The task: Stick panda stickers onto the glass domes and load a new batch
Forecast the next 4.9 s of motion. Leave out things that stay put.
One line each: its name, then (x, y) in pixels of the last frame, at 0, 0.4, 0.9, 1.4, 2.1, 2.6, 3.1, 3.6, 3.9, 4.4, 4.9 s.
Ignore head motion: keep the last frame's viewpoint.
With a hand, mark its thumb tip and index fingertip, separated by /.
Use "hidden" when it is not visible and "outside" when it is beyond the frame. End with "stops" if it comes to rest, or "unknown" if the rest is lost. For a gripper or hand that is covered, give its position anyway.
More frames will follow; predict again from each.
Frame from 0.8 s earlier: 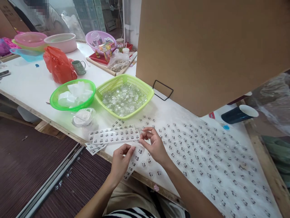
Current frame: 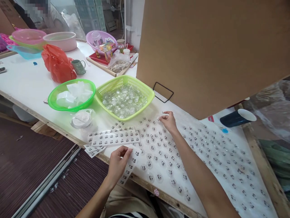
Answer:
right hand: (159, 118)/(164, 114) (159, 119)/(160, 113) (157, 134)/(158, 128) (156, 140)/(156, 133) (155, 115)/(155, 117) (154, 117)/(154, 118) (156, 120)/(155, 120) (141, 153)/(143, 155) (142, 153)/(142, 155) (143, 146)/(144, 139) (154, 116)/(160, 111)

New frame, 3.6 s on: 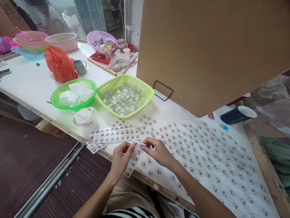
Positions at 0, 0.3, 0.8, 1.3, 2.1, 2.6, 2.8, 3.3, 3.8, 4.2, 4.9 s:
panda sticker strip: (133, 160) (134, 161) (135, 161) (132, 157) (129, 155) (129, 155) (130, 155) (130, 154) (131, 155) (132, 157) (135, 162)
right hand: (140, 149)/(142, 150) (141, 148)/(142, 151) (142, 142)/(143, 135) (154, 113)/(159, 108) (149, 114)/(150, 108) (155, 108)/(156, 107) (155, 109)/(155, 109) (153, 111)/(153, 110) (152, 113)/(152, 113) (147, 122)/(146, 124) (142, 148)/(141, 149)

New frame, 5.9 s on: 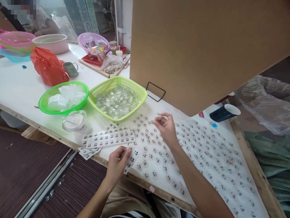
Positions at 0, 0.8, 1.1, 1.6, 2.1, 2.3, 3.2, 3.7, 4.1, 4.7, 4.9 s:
panda sticker strip: (131, 159) (129, 157) (128, 157) (129, 158) (128, 158) (127, 159) (129, 161) (127, 157) (127, 155) stops
left hand: (130, 151)/(129, 157) (127, 149)/(126, 155) (127, 149)/(126, 156) (128, 149)/(127, 156) (127, 147)/(126, 155) (126, 147)/(122, 158) (128, 149)/(126, 156) (125, 147)/(124, 153) stops
right hand: (153, 122)/(160, 117) (157, 118)/(157, 112) (164, 115)/(165, 115) (163, 120)/(163, 121) (137, 138)/(139, 137) (130, 150)/(134, 152) (130, 143)/(133, 134) (155, 111)/(160, 106) (155, 114)/(156, 109) (154, 108)/(154, 107) (152, 108)/(152, 109)

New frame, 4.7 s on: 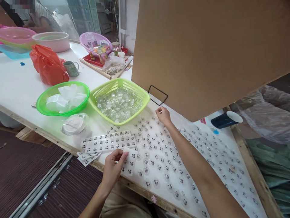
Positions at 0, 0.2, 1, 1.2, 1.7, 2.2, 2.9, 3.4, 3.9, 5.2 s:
panda sticker strip: (129, 163) (129, 162) (128, 164) (130, 165) (138, 169) (141, 170) (141, 164) stops
left hand: (128, 152)/(126, 159) (127, 152)/(125, 159) (126, 154)/(125, 161) (128, 154)/(125, 163) (136, 158)/(134, 160) (138, 157)/(135, 165) (137, 157)/(135, 164) (136, 157)/(133, 164) (135, 158)/(133, 165) (137, 159)/(133, 167)
right hand: (156, 112)/(156, 112) (154, 112)/(154, 113) (150, 118)/(151, 118) (147, 124)/(146, 127) (141, 159)/(142, 162) (144, 155)/(144, 146) (177, 125)/(184, 121) (177, 126)/(180, 120) (176, 123)/(178, 120) (164, 129)/(163, 131)

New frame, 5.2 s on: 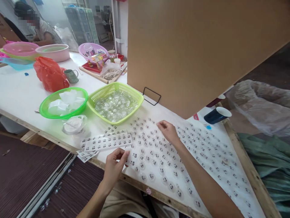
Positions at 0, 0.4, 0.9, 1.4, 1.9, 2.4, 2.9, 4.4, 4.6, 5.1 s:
panda sticker strip: (132, 157) (136, 160) (136, 160) (134, 158) (134, 153) (129, 153) (130, 153) (125, 152) (127, 153) (130, 153)
left hand: (129, 152)/(127, 160) (134, 153)/(132, 158) (133, 152)/(132, 157) (132, 151)/(132, 157) (130, 148)/(130, 154) (126, 148)/(125, 155) (127, 147)/(126, 154) (121, 148)/(121, 155) (122, 148)/(123, 155) (129, 154)/(130, 156)
right hand: (156, 125)/(156, 128) (138, 156)/(140, 159) (142, 153)/(142, 153) (135, 148)/(138, 139) (146, 128)/(152, 122) (159, 119)/(162, 113) (159, 120)/(159, 114) (143, 122)/(143, 125) (126, 153)/(129, 150) (132, 151)/(133, 155)

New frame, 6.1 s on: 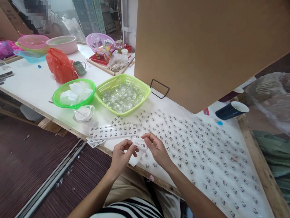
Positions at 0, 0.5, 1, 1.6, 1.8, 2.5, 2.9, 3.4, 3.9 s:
panda sticker strip: (139, 146) (140, 150) (140, 152) (140, 163) (141, 163) (140, 160) (139, 157) (135, 170) (132, 176)
left hand: (136, 144)/(136, 149) (136, 146)/(136, 150) (138, 148)/(136, 151) (133, 140)/(132, 153) (134, 141)/(133, 152) (134, 145)/(133, 148) (132, 149)/(135, 146) (132, 148)/(135, 147) (131, 146)/(135, 148)
right hand: (143, 140)/(142, 141) (143, 139)/(143, 144) (143, 137)/(143, 142) (140, 139)/(140, 144) (137, 142)/(137, 144) (142, 143)/(140, 147) (143, 145)/(143, 149) stops

